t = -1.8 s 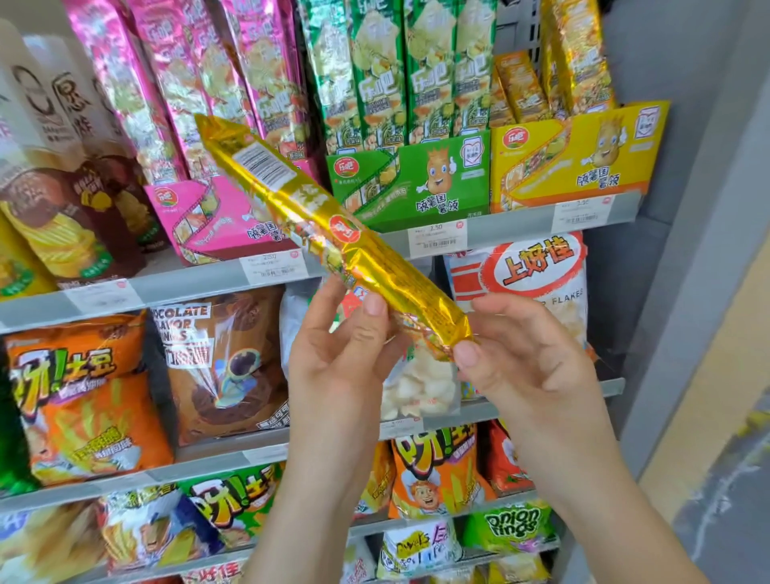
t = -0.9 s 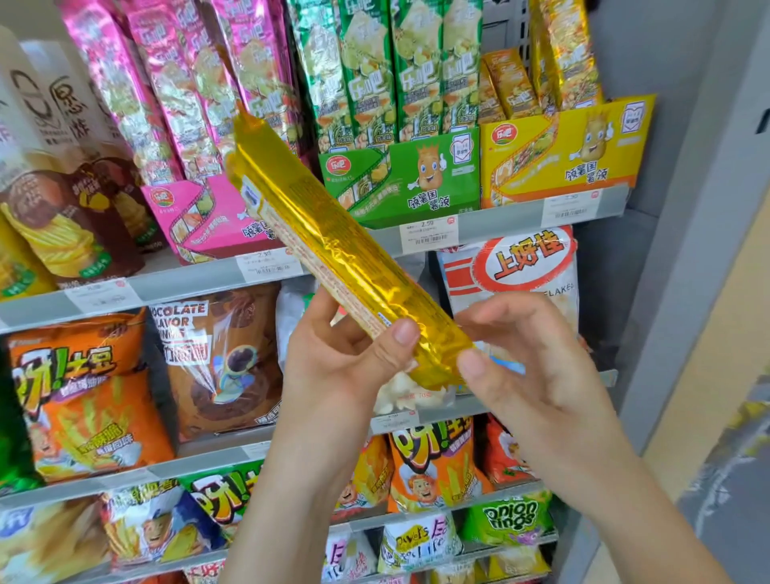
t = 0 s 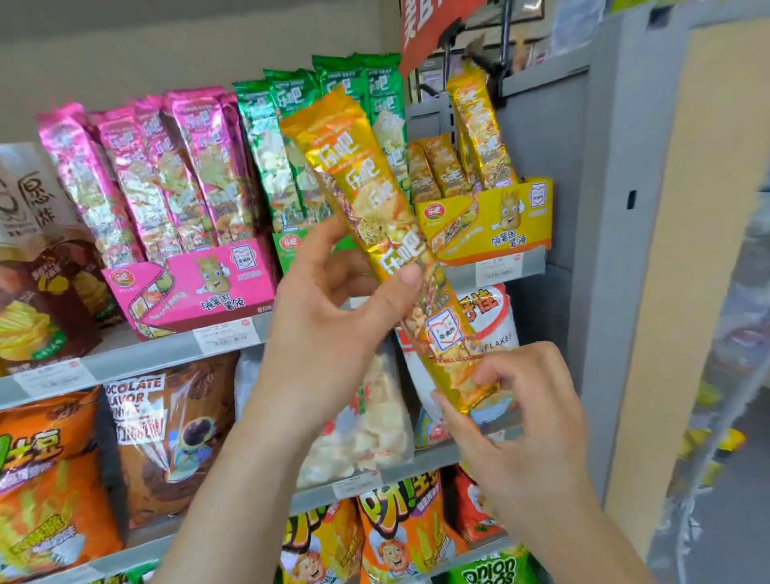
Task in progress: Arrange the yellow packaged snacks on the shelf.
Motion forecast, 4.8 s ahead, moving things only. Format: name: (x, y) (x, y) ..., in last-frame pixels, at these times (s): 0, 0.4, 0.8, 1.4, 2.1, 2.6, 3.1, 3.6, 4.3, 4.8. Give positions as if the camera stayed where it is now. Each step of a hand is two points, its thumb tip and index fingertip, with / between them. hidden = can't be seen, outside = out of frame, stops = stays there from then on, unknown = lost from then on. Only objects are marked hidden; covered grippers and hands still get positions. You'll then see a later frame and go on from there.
yellow snack packet: (391, 247) outside (479, 66) (462, 143) (500, 115) (501, 117) (491, 118) (495, 136) stops
yellow snack packet: hidden hidden hidden hidden hidden (463, 138) outside (413, 44) (466, 223) (446, 263)
left hand: (422, 268)/(395, 221) (507, 28)/outside (490, 79)/(450, 2) (455, 69)/(437, 75) (455, 139)/(443, 144) (461, 97)/(467, 69) outside outside (369, 60)/(409, 79) (406, 144)/(375, 99)
right hand: (430, 399)/(472, 386) (487, 189)/(518, 156) (473, 188)/(490, 146) (462, 188)/(468, 170) (488, 160)/(508, 108) (489, 160)/(504, 113) (474, 167)/(478, 136) (482, 183)/(450, 169) (499, 283)/(461, 255) (478, 315)/(444, 329)

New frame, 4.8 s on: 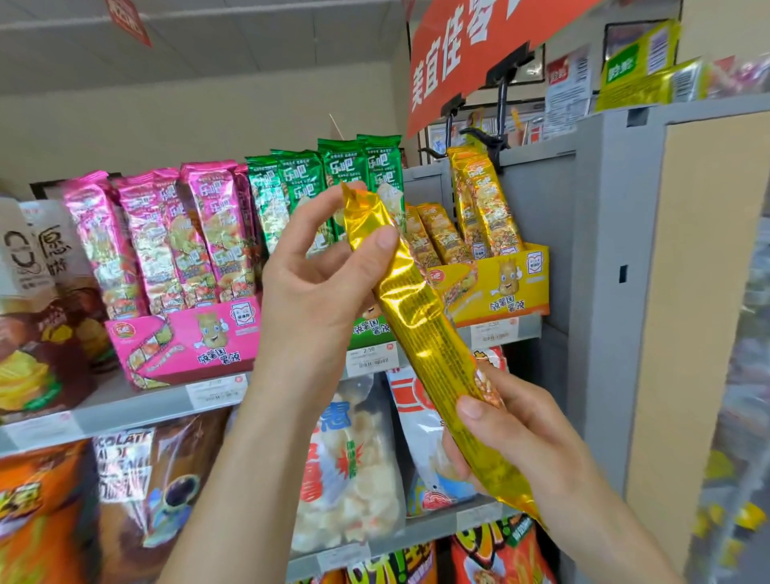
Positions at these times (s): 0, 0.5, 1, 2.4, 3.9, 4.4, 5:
yellow snack packet: (433, 349) (423, 334) (356, 311) (401, 312) (496, 275) (502, 167) (465, 180)
left hand: (397, 235)/(370, 193) (434, 314)/(429, 295) (349, 290)/(341, 271) (420, 379)/(401, 363) (511, 304)/(491, 267) (488, 204)/(496, 167) (465, 227)/(456, 239)
right hand: (463, 406)/(432, 411) (450, 399)/(437, 427) (408, 414)/(397, 390) (421, 446)/(455, 432) (522, 390)/(539, 335) (510, 262)/(531, 228) (477, 243)/(477, 213)

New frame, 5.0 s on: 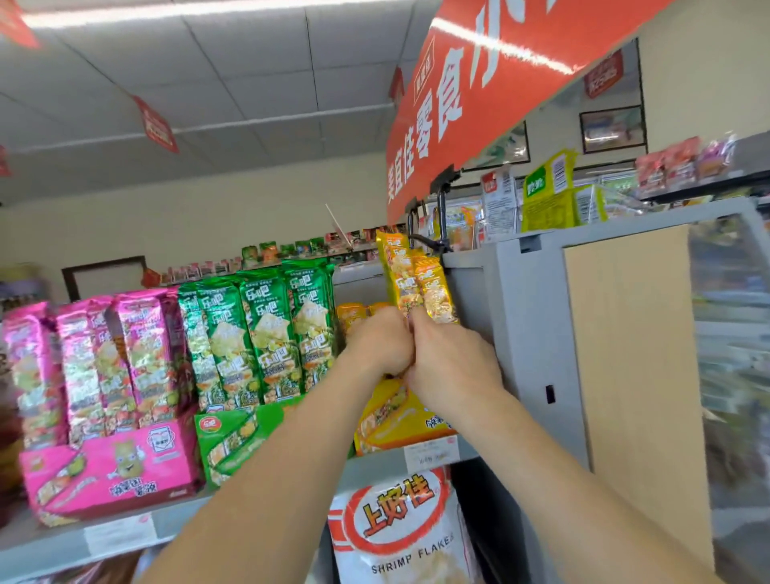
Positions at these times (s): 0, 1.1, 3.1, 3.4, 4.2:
yellow snack packet: (402, 287) hidden (399, 320) stops
yellow snack packet: hidden (367, 247) (308, 452) (305, 443) (312, 413)
left hand: (407, 332)/(401, 342) (393, 274)/(350, 207) (295, 438)/(311, 398) (361, 483)/(346, 462) (338, 460)/(350, 422)
right hand: (411, 353)/(410, 322) (406, 365)/(408, 315) (350, 540)/(318, 538) (334, 545)/(334, 488) outside/(366, 515)

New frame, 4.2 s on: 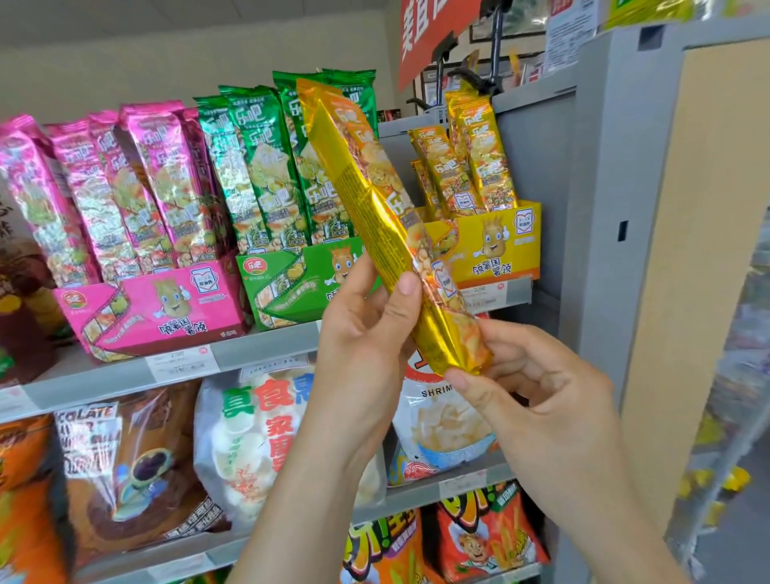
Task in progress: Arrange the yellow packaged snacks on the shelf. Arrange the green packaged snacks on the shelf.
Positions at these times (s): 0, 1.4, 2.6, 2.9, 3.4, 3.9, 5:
yellow snack packet: (391, 229) (406, 106) (405, 175) (402, 190) stops
green snack packet: (357, 99) (357, 99) (357, 99) (357, 99) (357, 99) (361, 131) (369, 79)
left hand: (419, 278)/(425, 245) (426, 144)/(386, 55) (437, 193)/(437, 194) (395, 150)/(409, 125) (350, 130)/(344, 72) (329, 206)/(304, 93) (396, 258)/(379, 197)
right hand: (439, 379)/(457, 320) (453, 234)/(468, 225) (462, 256)/(467, 241) (451, 235)/(464, 237) (422, 199)/(424, 186) (331, 208)/(372, 163) (406, 198)/(383, 155)

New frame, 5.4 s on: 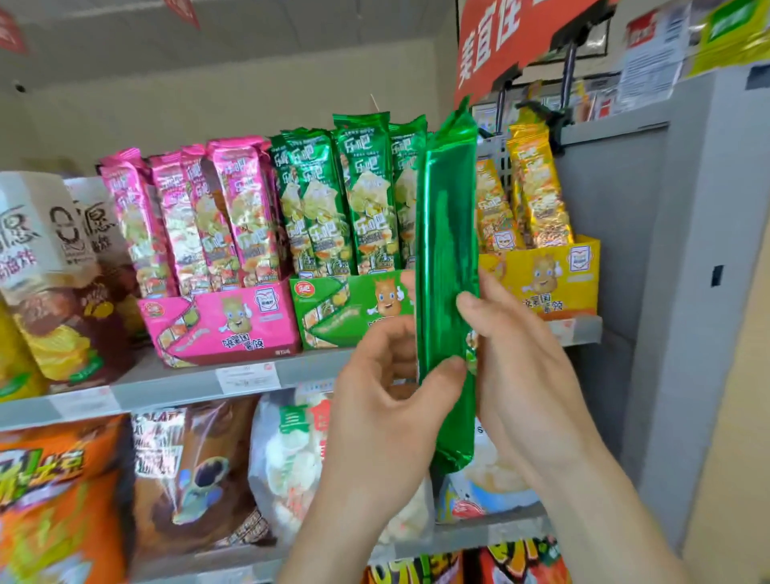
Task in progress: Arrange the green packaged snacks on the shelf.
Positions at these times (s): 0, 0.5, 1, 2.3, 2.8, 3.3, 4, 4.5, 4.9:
green snack packet: (449, 289) (408, 352) (389, 375) (419, 296) (433, 287) (442, 275) (454, 283) (434, 271) (435, 250)
left hand: (467, 365)/(458, 327) (406, 299)/(334, 215) (301, 256)/(329, 278) (412, 333)/(437, 321) (487, 378)/(459, 323) (466, 388)/(434, 330) (461, 375)/(479, 351) (451, 337)/(453, 308) (475, 328)/(457, 285)
right hand: (452, 309)/(424, 263) (453, 392)/(405, 340) (445, 444)/(399, 390) (441, 437)/(457, 330) (456, 430)/(478, 362) (503, 434)/(472, 385) (483, 421)/(458, 394) (476, 418)/(478, 373) (485, 286)/(480, 224)

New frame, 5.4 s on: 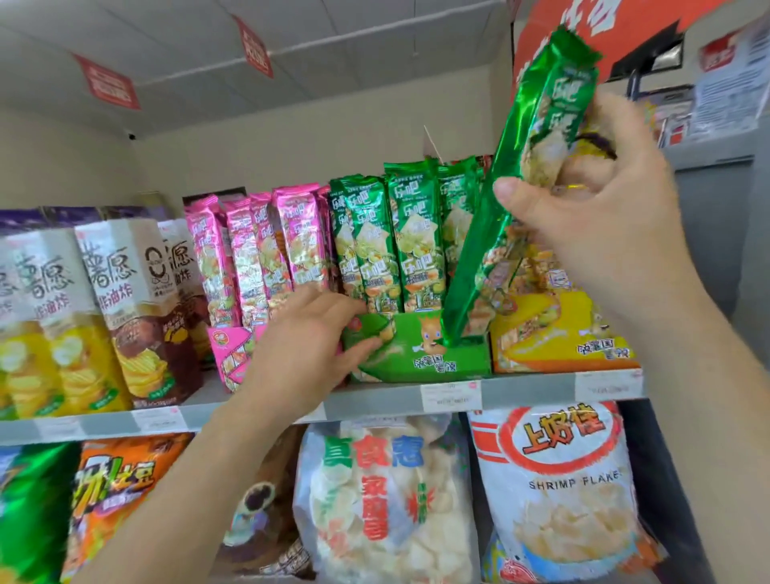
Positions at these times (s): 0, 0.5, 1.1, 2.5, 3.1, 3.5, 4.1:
green snack packet: (517, 187) (519, 131) (446, 231) (446, 250) stops
green snack packet: hidden hidden hidden (470, 214) (457, 204) (585, 122) (591, 316)
left hand: (377, 347)/(361, 317) (367, 347)/(341, 331) (365, 335)/(344, 321) (458, 190)/(461, 165) (445, 239)/(416, 175) (430, 218)/(422, 164) (596, 345)/(585, 292)
right hand: (495, 183)/(553, 107) (491, 114)/(527, 109) (415, 238)/(467, 210) (466, 216)/(466, 204) (442, 151)/(462, 138) outside (630, 194)/(532, 215)

